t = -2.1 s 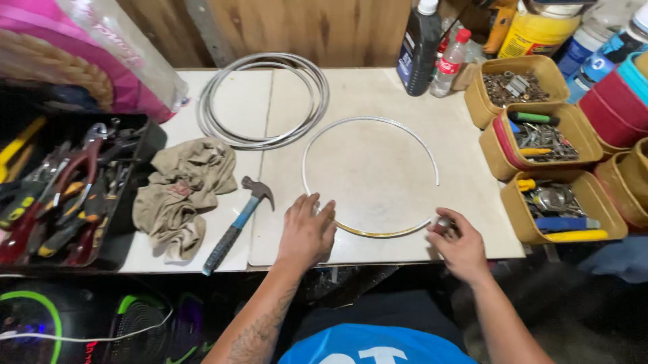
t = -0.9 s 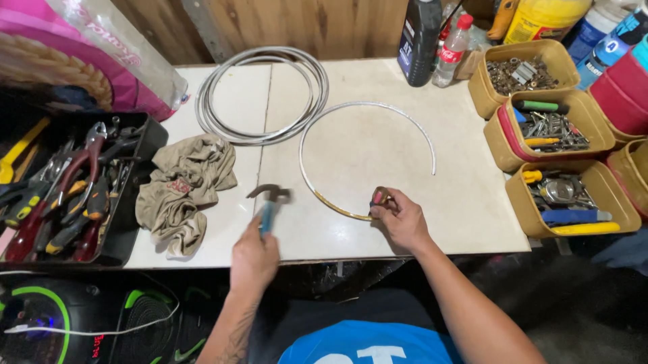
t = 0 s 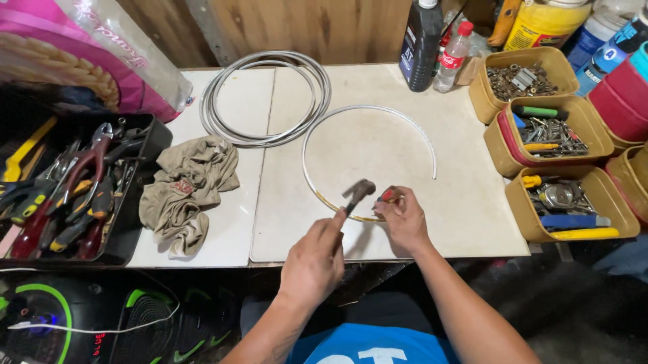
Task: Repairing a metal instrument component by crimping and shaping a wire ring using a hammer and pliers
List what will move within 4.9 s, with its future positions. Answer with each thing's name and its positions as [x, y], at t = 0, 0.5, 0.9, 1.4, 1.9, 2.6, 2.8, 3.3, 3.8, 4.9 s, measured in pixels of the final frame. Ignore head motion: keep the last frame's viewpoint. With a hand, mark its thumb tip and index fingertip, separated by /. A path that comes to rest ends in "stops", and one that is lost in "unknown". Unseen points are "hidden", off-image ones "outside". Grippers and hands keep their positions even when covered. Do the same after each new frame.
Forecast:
short red and black screwdriver: [390, 197] [378, 204] stops
left hand: [337, 240]/[343, 209] [329, 245]/[333, 214] [329, 245]/[332, 216] [336, 242]/[346, 217] stops
right hand: [377, 204]/[386, 194] [368, 214]/[375, 200] [367, 215]/[376, 201] [358, 219]/[370, 209] [364, 214]/[376, 202] stops

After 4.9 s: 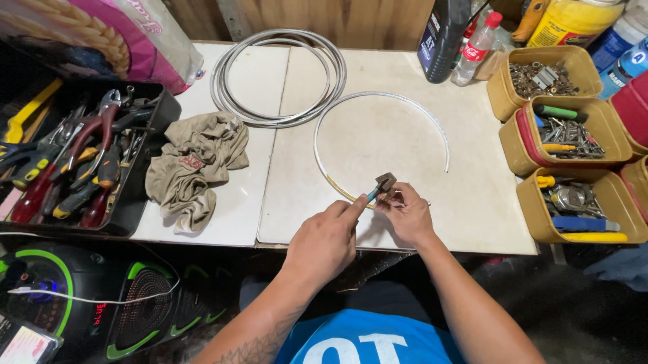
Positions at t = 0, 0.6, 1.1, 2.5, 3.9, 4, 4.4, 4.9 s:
claw hammer with blue and black handle: [371, 197] [372, 197] [376, 195] [278, 208] [278, 208] [278, 208] [278, 208] [298, 201]
open silver wire ring with brass section: [382, 152] [382, 151] [382, 151] [394, 151] stops
short red and black screwdriver: [391, 196] [392, 197] [393, 197] [418, 195] [422, 201] [421, 202] [436, 201] [399, 186]
right hand: [372, 203]/[384, 191] [372, 202]/[385, 193] [373, 202]/[385, 190] [401, 199]/[419, 188] [406, 198]/[408, 199] [405, 200]/[406, 201] [421, 207]/[423, 197] [390, 196]/[395, 175]

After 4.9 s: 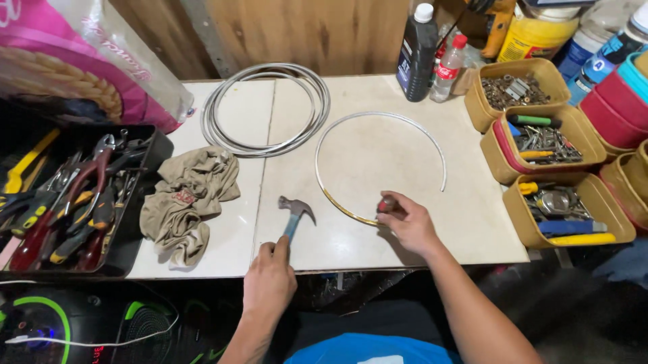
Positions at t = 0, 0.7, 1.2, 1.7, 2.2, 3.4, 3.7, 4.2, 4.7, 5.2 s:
claw hammer with blue and black handle: [290, 230] [343, 226] [351, 229] [350, 229] [355, 226] stops
open silver wire ring with brass section: [381, 169] [378, 168] [375, 169] [374, 169] [374, 170] stops
left hand: [286, 266]/[286, 237] [340, 250]/[336, 227] [346, 251]/[342, 229] [345, 251]/[340, 229] [349, 250]/[345, 227] [350, 251]/[346, 227] stops
right hand: [379, 216]/[382, 195] [372, 216]/[374, 198] [373, 218]/[374, 199] [374, 219]/[373, 200] [370, 221]/[369, 203] [368, 221]/[370, 204] [370, 222]/[371, 206] [369, 223]/[372, 206] [369, 222]/[372, 209] [369, 222]/[371, 213]

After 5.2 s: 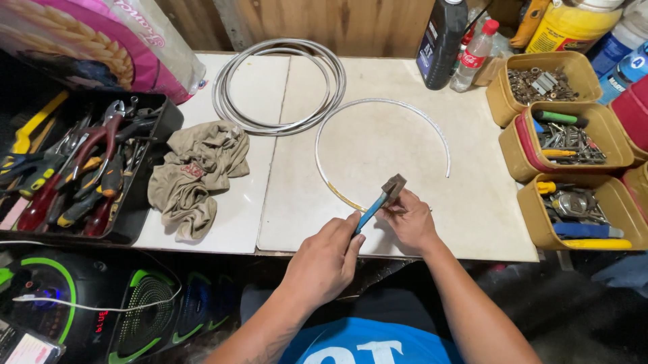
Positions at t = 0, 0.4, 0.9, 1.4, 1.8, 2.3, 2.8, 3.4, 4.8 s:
claw hammer with blue and black handle: [370, 212] [369, 213] [370, 217] [370, 216] [372, 220] [378, 214] [371, 220] [353, 214] [368, 213]
left hand: [362, 241]/[359, 214] [359, 243]/[358, 216] [360, 245]/[359, 219] [361, 244]/[359, 217] [363, 246]/[360, 220] [367, 247]/[366, 216] [361, 248]/[360, 219] [350, 239]/[345, 213] [360, 244]/[357, 213]

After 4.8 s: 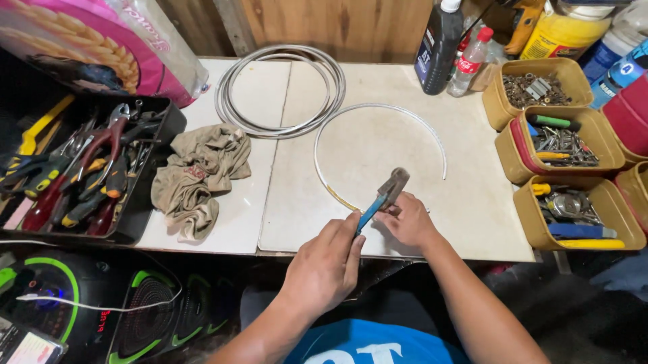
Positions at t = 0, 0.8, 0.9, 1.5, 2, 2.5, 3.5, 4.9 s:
claw hammer with blue and black handle: [370, 212] [344, 214] [343, 219] [343, 222] [343, 221] [369, 215] [348, 217] [349, 216]
short red and black screwdriver: [391, 208] [387, 206] [386, 204] [400, 217] [411, 202] [420, 194] [396, 202] [395, 204]
left hand: [361, 242]/[359, 213] [339, 235]/[336, 218] [337, 238]/[334, 222] [336, 243]/[332, 227] [336, 242]/[332, 225] [360, 244]/[360, 215] [341, 240]/[339, 216] [344, 239]/[341, 215]
right hand: [378, 214]/[379, 204] [378, 218]/[378, 198] [377, 213]/[377, 195] [393, 222]/[392, 209] [400, 210]/[403, 196] [413, 199]/[414, 192] [388, 210]/[389, 202] [386, 212]/[388, 205]

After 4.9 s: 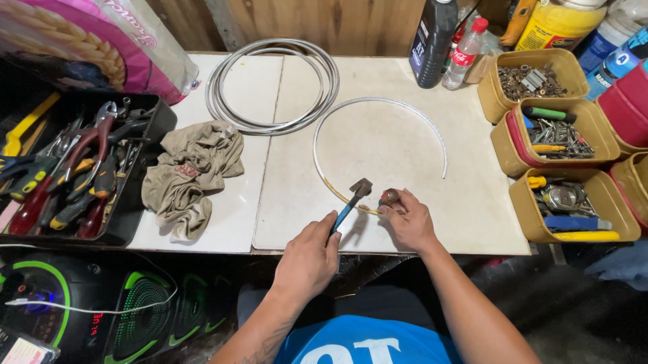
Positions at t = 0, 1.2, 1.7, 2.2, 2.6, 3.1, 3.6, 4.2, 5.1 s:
claw hammer with blue and black handle: [343, 213] [369, 210] [375, 203] [367, 200] [373, 212] [370, 199] [375, 202] [367, 212] [278, 197]
open silver wire ring with brass section: [380, 157] [377, 158] [377, 158] [377, 159] [375, 159] [375, 158] [375, 157] [374, 158] [394, 143]
short red and black screwdriver: [390, 199] [391, 202] [390, 201] [386, 202] [387, 204] [384, 202] [383, 203] [383, 203] [408, 183]
left hand: [338, 236]/[334, 212] [357, 236]/[360, 212] [361, 233]/[364, 207] [354, 229]/[357, 204] [361, 240]/[364, 213] [356, 234]/[358, 200] [361, 239]/[362, 203] [358, 240]/[358, 206] [277, 221]/[278, 201]
right hand: [381, 207]/[383, 201] [377, 210]/[383, 207] [374, 211]/[382, 208] [375, 211]/[380, 202] [377, 213]/[378, 204] [377, 212]/[379, 205] [377, 212]/[377, 207] [375, 213]/[378, 211] [400, 193]/[403, 178]

